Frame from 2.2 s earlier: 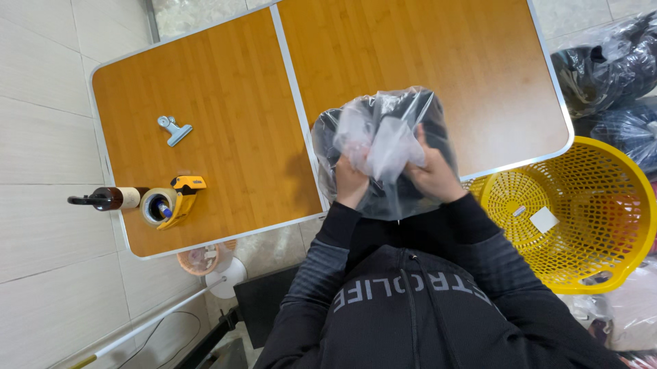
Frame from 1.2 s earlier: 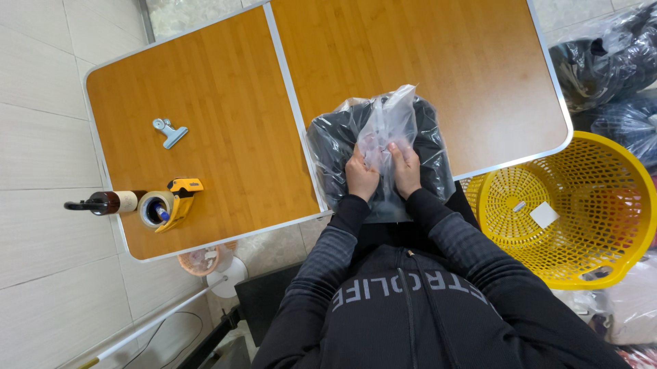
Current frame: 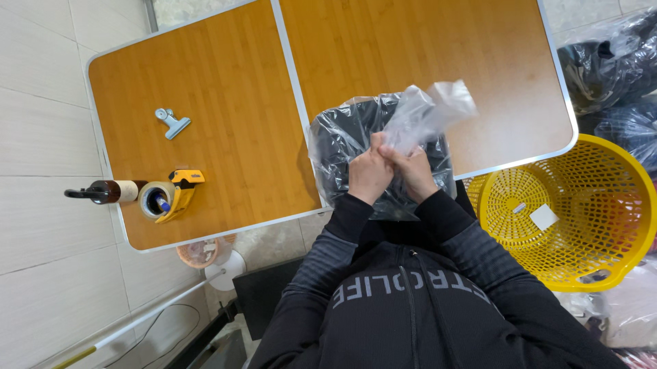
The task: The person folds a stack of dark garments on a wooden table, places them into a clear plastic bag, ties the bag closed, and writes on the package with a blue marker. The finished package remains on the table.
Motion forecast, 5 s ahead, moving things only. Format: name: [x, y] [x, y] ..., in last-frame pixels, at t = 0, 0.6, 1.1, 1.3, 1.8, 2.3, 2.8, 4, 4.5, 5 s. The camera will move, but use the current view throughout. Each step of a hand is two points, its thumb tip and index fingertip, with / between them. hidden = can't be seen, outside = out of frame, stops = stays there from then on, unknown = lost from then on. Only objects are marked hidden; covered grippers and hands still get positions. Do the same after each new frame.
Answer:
left hand: [391, 151]/[381, 137] [380, 162]/[390, 158] [378, 161]/[379, 149] [378, 160]/[381, 149] [373, 135]/[373, 142] [381, 153]/[369, 118] [371, 149]/[373, 131] [382, 159]/[402, 144] [369, 148]/[376, 149] [396, 195]/[388, 193]
right hand: [384, 151]/[385, 143] [394, 133]/[389, 137] [383, 157]/[402, 113] [393, 135]/[389, 125] [390, 145]/[385, 143] [392, 137]/[398, 130] [381, 155]/[379, 140] [394, 133]/[386, 138] [386, 133]/[385, 129] [373, 115]/[391, 121]

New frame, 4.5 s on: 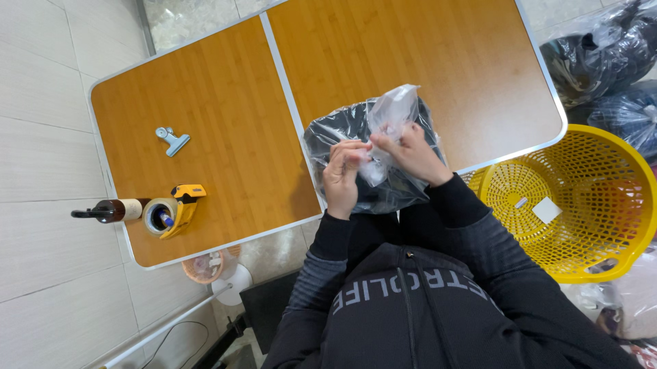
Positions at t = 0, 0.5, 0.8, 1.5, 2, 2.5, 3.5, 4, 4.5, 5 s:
clear plastic bag of dark garments: [375, 155] [371, 155] [373, 152] [379, 149] [378, 146] [378, 140] [379, 144] [375, 146] [362, 130] [362, 130]
yellow plastic basket: [569, 204] [569, 204] [569, 204] [569, 204] [569, 204] [569, 204] [569, 204] [569, 204] [597, 216] [608, 229]
left hand: [361, 154]/[368, 156] [390, 199]/[382, 198] [401, 222]/[391, 220] [376, 162]/[359, 139] [372, 156]/[358, 132] [378, 155]/[360, 129] [389, 139]/[369, 111] [399, 140]/[381, 111] [534, 231]/[567, 213] [533, 238]/[560, 222]
right hand: [377, 140]/[377, 136] [366, 124]/[384, 129] [368, 112]/[381, 103] [380, 151]/[381, 120] [383, 149]/[393, 117] [386, 149]/[396, 116] [391, 151]/[402, 118] [525, 164]/[557, 152] [487, 216]/[517, 208] [495, 221]/[498, 222]

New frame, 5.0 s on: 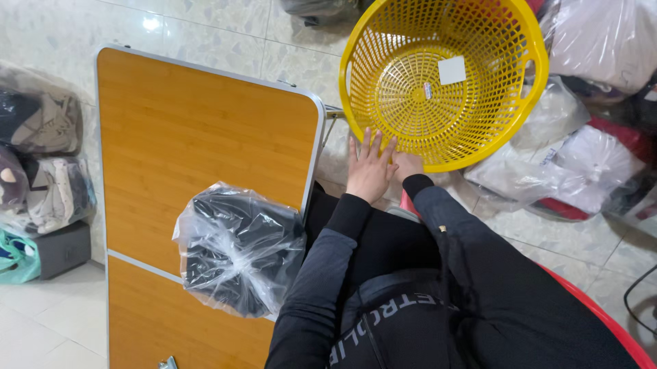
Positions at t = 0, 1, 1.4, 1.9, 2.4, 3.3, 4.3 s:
yellow plastic basket: [443, 77] [359, 2] [344, 22] [468, 27] [397, 79] [366, 126] [366, 126]
white paper note: [452, 70] [374, 23] outside [441, 8] [406, 85] [240, 251] [217, 263]
left hand: [396, 166]/[393, 138] [331, 130]/[309, 120] [313, 169]/[293, 154] [369, 133]/[349, 114] [376, 136]/[346, 122] [206, 256]/[206, 258] [213, 282]/[190, 283]
right hand: [387, 162]/[391, 157] [342, 148]/[330, 106] outside [451, 1]/outside [406, 86]/[396, 62] [248, 225]/[243, 225] [236, 245]/[235, 243]

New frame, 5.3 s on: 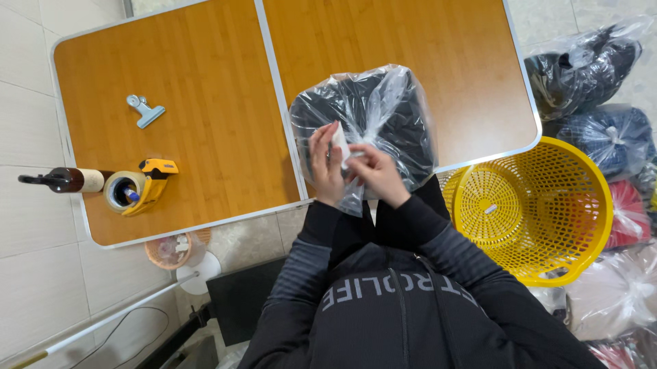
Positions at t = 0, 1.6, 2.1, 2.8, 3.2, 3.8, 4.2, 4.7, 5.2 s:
clear plastic bag of dark garments: [362, 131] [350, 137] [348, 150] [356, 149] [339, 148] [354, 147] [362, 146] stops
left hand: [336, 147]/[335, 127] [212, 209]/[238, 205] [180, 310]/[190, 302] [136, 316]/[147, 307] [155, 285]/[147, 304] [344, 144]/[339, 123] [363, 147]/[354, 123] [352, 126]/[333, 101] [350, 131]/[332, 104]
right hand: [352, 163]/[348, 153] [317, 169]/[317, 133] [285, 221]/[272, 193] [289, 227]/[283, 205] [286, 181]/[276, 163] [368, 156]/[374, 145] [362, 131]/[354, 109] [357, 128]/[374, 99] [356, 130]/[376, 98]

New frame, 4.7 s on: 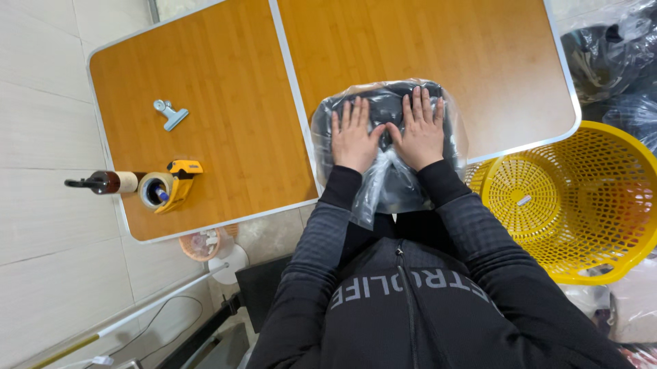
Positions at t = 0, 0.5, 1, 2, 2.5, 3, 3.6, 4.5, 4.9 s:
blue marker: [162, 195] [162, 195] [162, 195] [162, 195] [162, 195] [162, 195] [162, 195] [162, 195] [154, 207]
left hand: [384, 124]/[365, 98] [381, 130]/[363, 102] [378, 129]/[363, 110] [359, 139]/[349, 110] [368, 130]/[359, 107] [368, 135]/[357, 111] [357, 128]/[346, 106] [205, 191]/[194, 184] [145, 224]/[136, 219]
right hand: [388, 126]/[408, 95] [388, 129]/[410, 95] [389, 127]/[410, 98] [402, 129]/[403, 103] [382, 121]/[382, 102] [377, 132]/[383, 106] [367, 120]/[372, 96] [363, 148]/[355, 134] [365, 148]/[356, 136]

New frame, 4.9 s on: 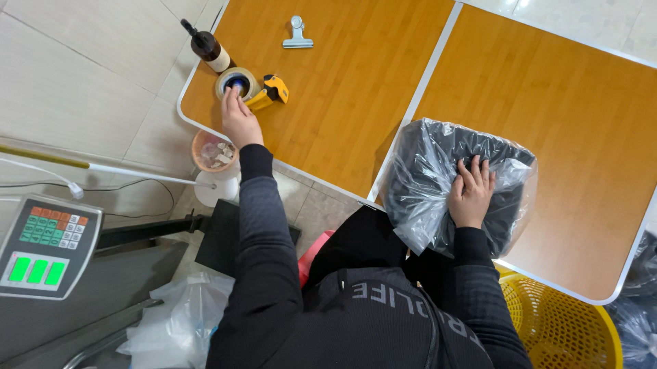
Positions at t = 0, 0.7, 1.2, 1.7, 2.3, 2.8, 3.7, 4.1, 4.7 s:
clear plastic bag of dark garments: [461, 188] [474, 175] [474, 175] [474, 175] [476, 177] [466, 180] [465, 197] stops
blue marker: [236, 88] [493, 195] [503, 211] [503, 205] [525, 187] [481, 166] [509, 156] [512, 165] [501, 164]
left hand: [238, 97]/[235, 86] [476, 195]/[483, 182] [510, 217]/[514, 207] [512, 220]/[508, 213] [492, 157]/[506, 143] [480, 155]/[485, 141] [486, 156]/[484, 141] [491, 159]/[493, 142] [492, 163]/[490, 139]
right hand: [459, 177]/[460, 163] [503, 195]/[490, 183] [525, 212]/[513, 205] [532, 209]/[516, 204] [550, 179]/[559, 170] [506, 170]/[509, 159] [547, 142]/[541, 132] [525, 142]/[532, 149] [512, 139]/[518, 151]

